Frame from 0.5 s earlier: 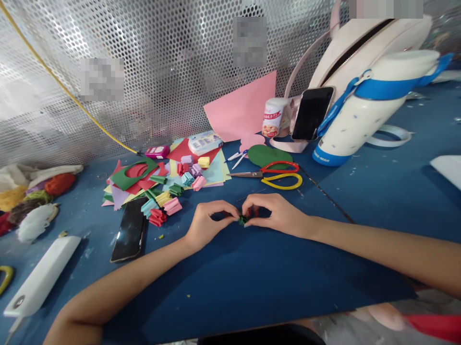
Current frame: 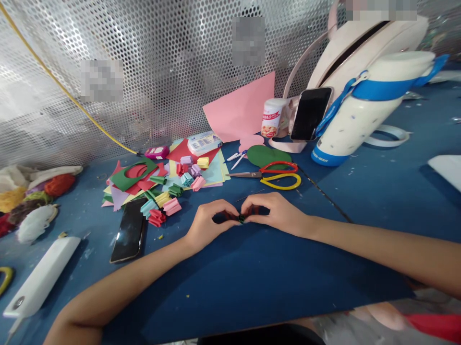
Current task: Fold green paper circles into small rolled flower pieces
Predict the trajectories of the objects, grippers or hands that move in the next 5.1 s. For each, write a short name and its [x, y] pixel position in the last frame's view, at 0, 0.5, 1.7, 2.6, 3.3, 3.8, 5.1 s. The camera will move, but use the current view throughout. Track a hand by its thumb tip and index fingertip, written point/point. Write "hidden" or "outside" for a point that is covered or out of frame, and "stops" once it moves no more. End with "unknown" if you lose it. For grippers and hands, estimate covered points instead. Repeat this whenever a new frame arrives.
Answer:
small pleated green paper piece: [241, 218] [239, 219] [231, 222] [237, 222] hidden hidden [202, 194]
left hand: [244, 221]/[239, 217] [245, 224]/[243, 218] [246, 226]/[225, 225] [245, 225]/[247, 222] [222, 208]/[225, 207] [217, 180]/[221, 176] [249, 147]/[249, 150]
right hand: [241, 220]/[242, 217] [241, 217]/[245, 219] [244, 207]/[245, 220] [244, 206]/[247, 220] [244, 205]/[247, 220] [243, 209]/[246, 223] [246, 205]/[242, 213]

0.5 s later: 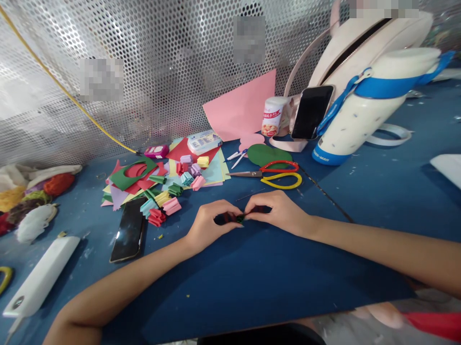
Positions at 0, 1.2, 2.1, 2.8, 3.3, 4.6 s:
small pleated green paper piece: [240, 218] [232, 222] [238, 222] hidden hidden [202, 193]
left hand: [245, 224]/[243, 218] [246, 226]/[225, 225] [246, 225]/[247, 222] [222, 208]/[226, 207] [217, 180]/[221, 176] [250, 146]/[250, 149]
right hand: [242, 217]/[246, 219] [244, 207]/[246, 220] [245, 205]/[248, 219] [245, 205]/[248, 220] [243, 209]/[247, 223] [247, 205]/[243, 213]

